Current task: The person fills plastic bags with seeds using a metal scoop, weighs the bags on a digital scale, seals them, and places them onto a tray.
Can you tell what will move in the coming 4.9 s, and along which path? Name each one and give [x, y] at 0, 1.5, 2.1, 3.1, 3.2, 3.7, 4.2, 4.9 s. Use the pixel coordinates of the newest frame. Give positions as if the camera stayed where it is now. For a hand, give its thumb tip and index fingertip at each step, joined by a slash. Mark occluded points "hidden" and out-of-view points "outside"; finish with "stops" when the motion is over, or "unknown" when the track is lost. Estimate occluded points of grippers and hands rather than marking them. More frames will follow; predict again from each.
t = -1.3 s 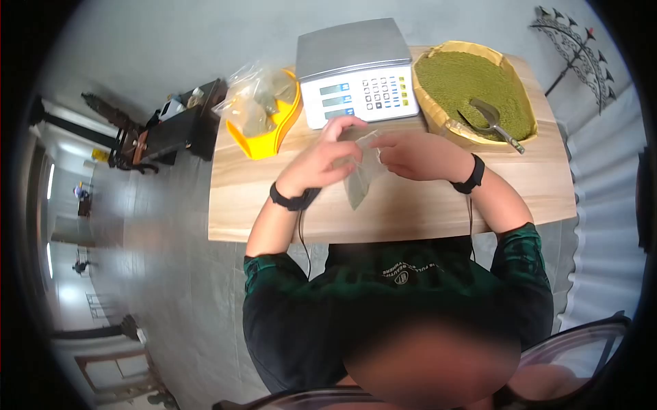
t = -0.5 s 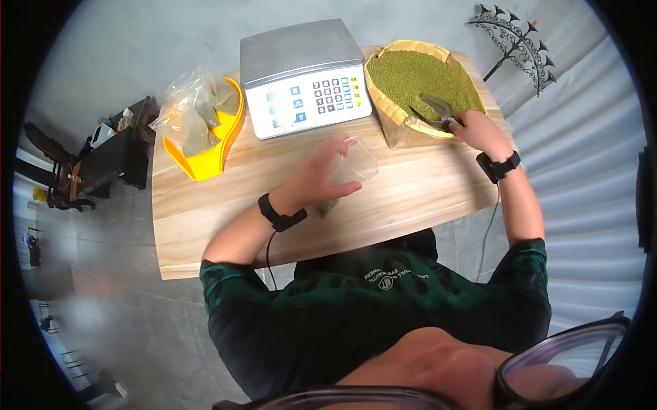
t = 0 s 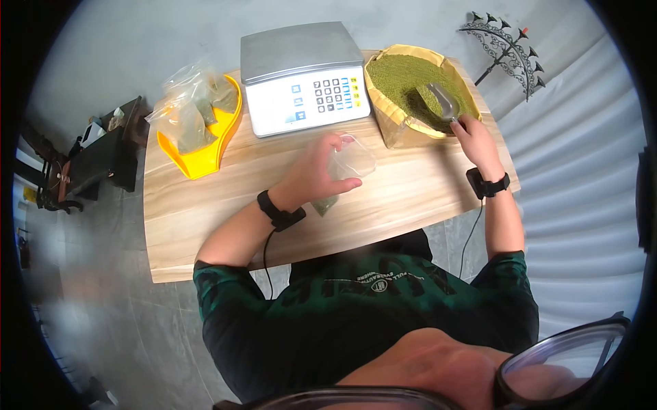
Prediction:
metal scoop: [441, 102] [380, 158] [414, 130] [426, 99] [433, 101] [455, 104] [449, 105] [378, 159]
clear plastic zip bag: [344, 169] [328, 183] [334, 175] [336, 171] [337, 170] [339, 172] [339, 172] [331, 178]
right hand: [455, 125]/[459, 129] [419, 160]/[418, 150] [452, 142]/[451, 138] [439, 111]/[444, 114] [447, 114]/[452, 119] [466, 130]/[462, 133] [462, 134]/[458, 135] [419, 165]/[418, 155]

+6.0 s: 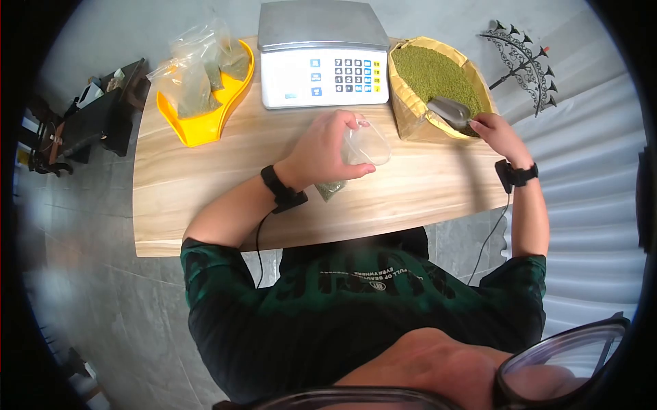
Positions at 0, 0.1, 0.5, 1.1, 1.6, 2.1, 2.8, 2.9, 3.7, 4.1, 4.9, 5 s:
metal scoop: [453, 113] [445, 103] [437, 94] [482, 93] [461, 109] [405, 152] [417, 142] [432, 129] [454, 112] stops
clear plastic zip bag: [353, 154] [353, 154] [352, 153] [353, 154] [352, 155] [347, 161] [353, 157] [353, 156] [342, 165] [337, 126] [328, 9] [330, 9]
left hand: [367, 168]/[353, 128] [367, 167]/[353, 128] [365, 167]/[353, 126] [366, 169]/[354, 126] [367, 167]/[354, 127] [368, 168]/[356, 128] [369, 169]/[356, 128] [369, 171]/[357, 129] [377, 133]/[369, 133] [328, 78]/[317, 84] outside outside
right hand: [472, 122]/[475, 126] [461, 113]/[464, 117] [449, 105]/[452, 111] [491, 119]/[486, 124] [480, 142]/[474, 141] [446, 168]/[443, 156] [459, 157]/[457, 147] [469, 152]/[467, 145] [442, 142]/[442, 127] [377, 123]/[380, 124] outside outside

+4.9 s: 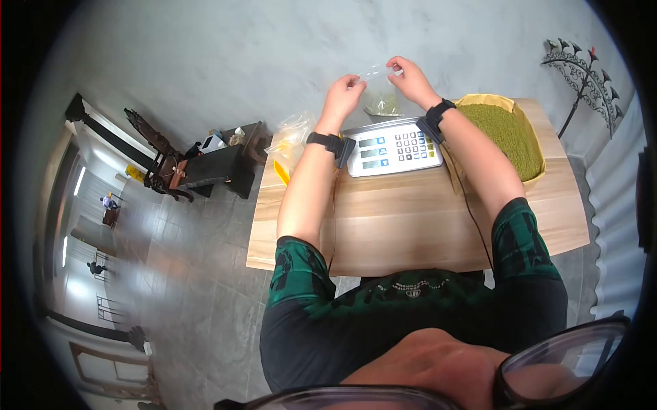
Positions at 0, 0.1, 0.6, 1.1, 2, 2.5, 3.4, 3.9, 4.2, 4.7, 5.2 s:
clear plastic zip bag: [381, 94] [382, 94] [382, 94] [382, 94] [382, 94] [382, 94] [382, 94] [382, 94] [382, 93] [351, 125] [309, 151]
left hand: [362, 82]/[357, 80] [362, 87]/[357, 80] [408, 209]/[413, 210] [413, 208]/[413, 215] [411, 198]/[409, 210] [409, 194]/[410, 207] [407, 191]/[406, 202] [354, 81]/[347, 62] [366, 81]/[363, 80] [332, 107]/[326, 104] [293, 143]/[289, 141]
right hand: [388, 74]/[388, 67] [391, 77]/[392, 68] [390, 248]/[400, 244] [395, 245]/[406, 244] [397, 239]/[409, 237] [396, 235]/[410, 231] [393, 233]/[408, 231] [393, 201]/[404, 208] [417, 164]/[428, 171] [350, 106]/[354, 104] [314, 133]/[316, 135]

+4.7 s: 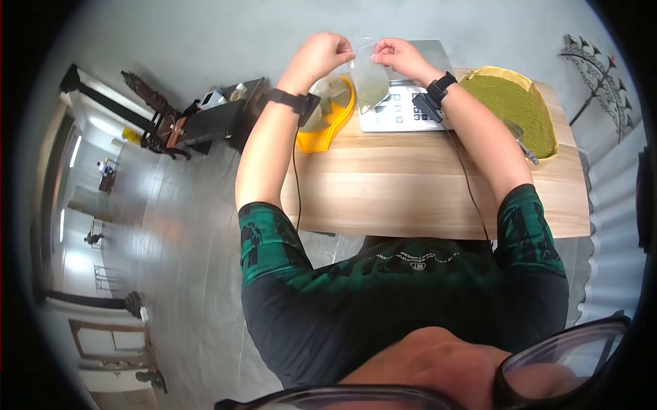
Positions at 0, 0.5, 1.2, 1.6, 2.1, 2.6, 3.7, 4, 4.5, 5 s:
clear plastic zip bag: [369, 78] [321, 102] [319, 99] [319, 99] [319, 99] [319, 99] [324, 100] [345, 95] [434, 136] [532, 77]
left hand: [352, 56]/[345, 53] [305, 92]/[301, 90] [409, 161]/[406, 162] [415, 157]/[416, 159] [419, 156]/[421, 157] [417, 154]/[420, 155] [327, 92]/[320, 91] [344, 76]/[344, 79] [411, 124]/[417, 113] [425, 145]/[425, 154]
right hand: [371, 58]/[374, 57] [327, 84]/[329, 85] [401, 162]/[397, 163] [416, 166]/[413, 170] [420, 160]/[412, 165] [420, 155]/[414, 162] [428, 153]/[428, 158] [430, 154]/[419, 150] [462, 129]/[439, 127] [551, 87]/[540, 80]

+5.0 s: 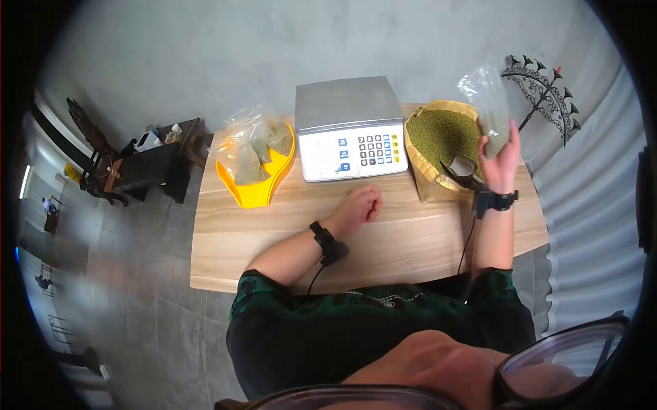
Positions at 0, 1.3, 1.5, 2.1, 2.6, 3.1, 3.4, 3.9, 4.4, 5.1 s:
clear plastic zip bag: [489, 110] [471, 150] [473, 148] [475, 145] [475, 147] [482, 139] [487, 135] [485, 134] [481, 132] [484, 128]
right hand: [510, 119]/[498, 113] [487, 141]/[489, 136] [492, 141]/[499, 129] [509, 128]/[502, 126] [500, 133]/[502, 135] [510, 123]/[508, 124] [515, 120]/[514, 121] [511, 120]/[509, 120] [514, 117]/[512, 117] [515, 115]/[516, 115]

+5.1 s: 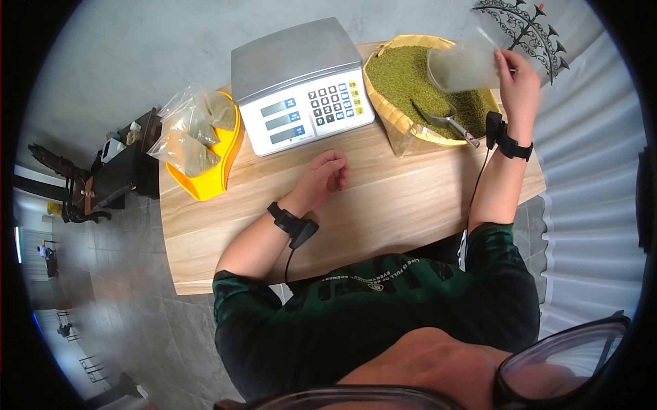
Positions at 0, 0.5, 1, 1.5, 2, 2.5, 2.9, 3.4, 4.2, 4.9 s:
clear plastic zip bag: [466, 66] [460, 70] [388, 174] [353, 189] [300, 213] [174, 259] [193, 258] [224, 241] stops
clear plastic zip bag: [221, 110] [221, 110] [221, 110] [221, 110] [221, 110] [221, 110] [221, 110] [215, 110] [369, 94] [481, 44]
left hand: [342, 161]/[343, 167] [342, 160]/[349, 159] [314, 153]/[318, 149] [275, 174]/[291, 167] [274, 209]/[282, 200] [189, 261]/[183, 251] [240, 206]/[225, 202] [199, 97]/[194, 97] [359, 81]/[369, 74] [389, 182]/[396, 190]
right hand: [506, 51]/[506, 51] [513, 60]/[506, 53] [420, 98]/[409, 96] [388, 100]/[377, 105] [344, 138]/[337, 139] [332, 161]/[327, 167] [334, 157]/[331, 165] [334, 162]/[332, 167] [400, 104]/[366, 96] [532, 55]/[523, 39]

